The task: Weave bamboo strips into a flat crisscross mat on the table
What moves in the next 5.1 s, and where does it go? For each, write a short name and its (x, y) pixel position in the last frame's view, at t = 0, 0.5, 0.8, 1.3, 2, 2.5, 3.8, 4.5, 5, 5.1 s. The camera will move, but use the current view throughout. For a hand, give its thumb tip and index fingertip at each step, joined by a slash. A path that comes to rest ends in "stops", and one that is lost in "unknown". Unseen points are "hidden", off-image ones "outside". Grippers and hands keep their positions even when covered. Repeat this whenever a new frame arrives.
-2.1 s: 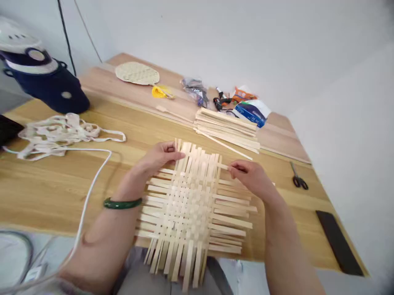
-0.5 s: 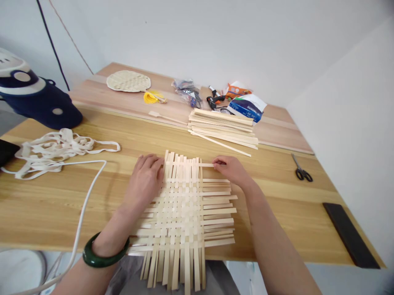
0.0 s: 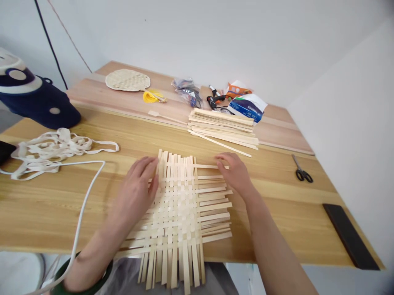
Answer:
woven bamboo mat: (174, 215) (182, 213) (186, 210) (190, 198) stops
single bamboo strip: (183, 166) (188, 165) (195, 164) (197, 155) (197, 155) (196, 157) (196, 163) stops
left hand: (159, 176)/(162, 161) (196, 219)/(193, 188) (201, 213)/(199, 185) (202, 197)/(200, 173) (192, 166)/(182, 146) (189, 166)/(184, 153) (189, 165)/(184, 158) (194, 173)/(187, 161) stops
right hand: (218, 162)/(214, 159) (212, 167)/(208, 170) (220, 173)/(221, 176) (217, 158)/(214, 159) (208, 164)/(207, 157) (205, 168)/(204, 158) (206, 168)/(205, 161) (203, 173)/(202, 166) stops

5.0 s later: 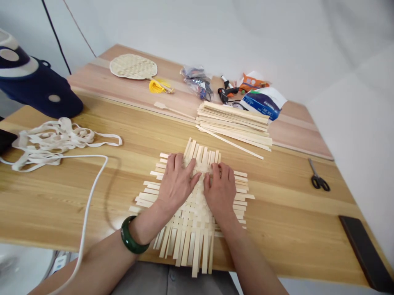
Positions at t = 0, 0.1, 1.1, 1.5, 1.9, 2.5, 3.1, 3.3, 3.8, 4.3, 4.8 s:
woven bamboo mat: (195, 201) (194, 200) (192, 184) (191, 183) (193, 180) (193, 177) (193, 181) (192, 180) (194, 174) (194, 171) (193, 175)
single bamboo strip: (203, 166) (203, 165) (197, 152) (197, 152) (197, 152) (197, 152) (199, 150) stops
left hand: (198, 172)/(195, 162) (199, 172)/(195, 162) (197, 189)/(195, 170) (200, 213)/(206, 190) (201, 205)/(203, 187) (182, 181)/(186, 170) (189, 159)/(192, 150) stops
right hand: (208, 174)/(210, 165) (208, 173)/(210, 165) (214, 174)/(218, 162) (220, 153)/(220, 145) (226, 142)/(223, 137) (212, 170)/(207, 163) (210, 159)/(204, 154) (208, 158)/(202, 154) (209, 159)/(205, 151) stops

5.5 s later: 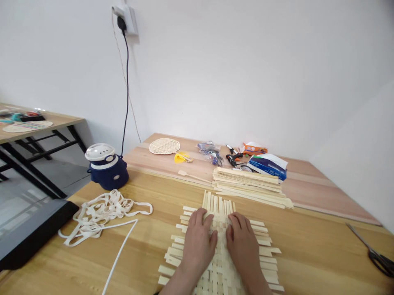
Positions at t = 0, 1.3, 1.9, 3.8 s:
left hand: (211, 230)/(214, 217) (224, 221)/(224, 229) (227, 224)/(223, 230) outside/(281, 288)
right hand: (231, 225)/(227, 217) (260, 221)/(222, 211) (257, 221)/(219, 213) outside/(276, 285)

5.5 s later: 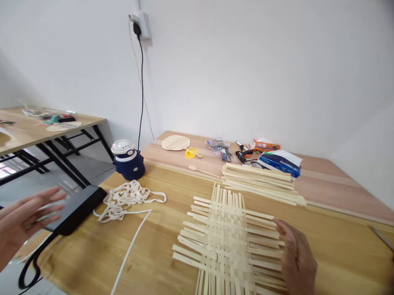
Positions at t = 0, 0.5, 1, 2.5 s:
navy and white water bottle: (128, 161) (129, 161) (118, 150) (265, 293)

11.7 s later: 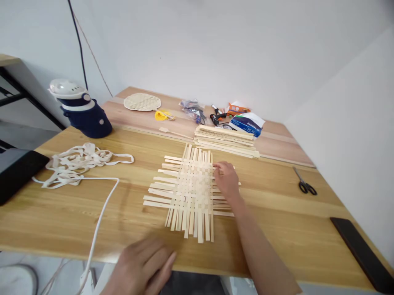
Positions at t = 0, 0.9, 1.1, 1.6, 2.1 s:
left hand: (179, 244)/(188, 250) (194, 172)/(189, 158) (196, 173)/(190, 160) stops
right hand: (219, 167)/(213, 165) (209, 170)/(206, 161) stops

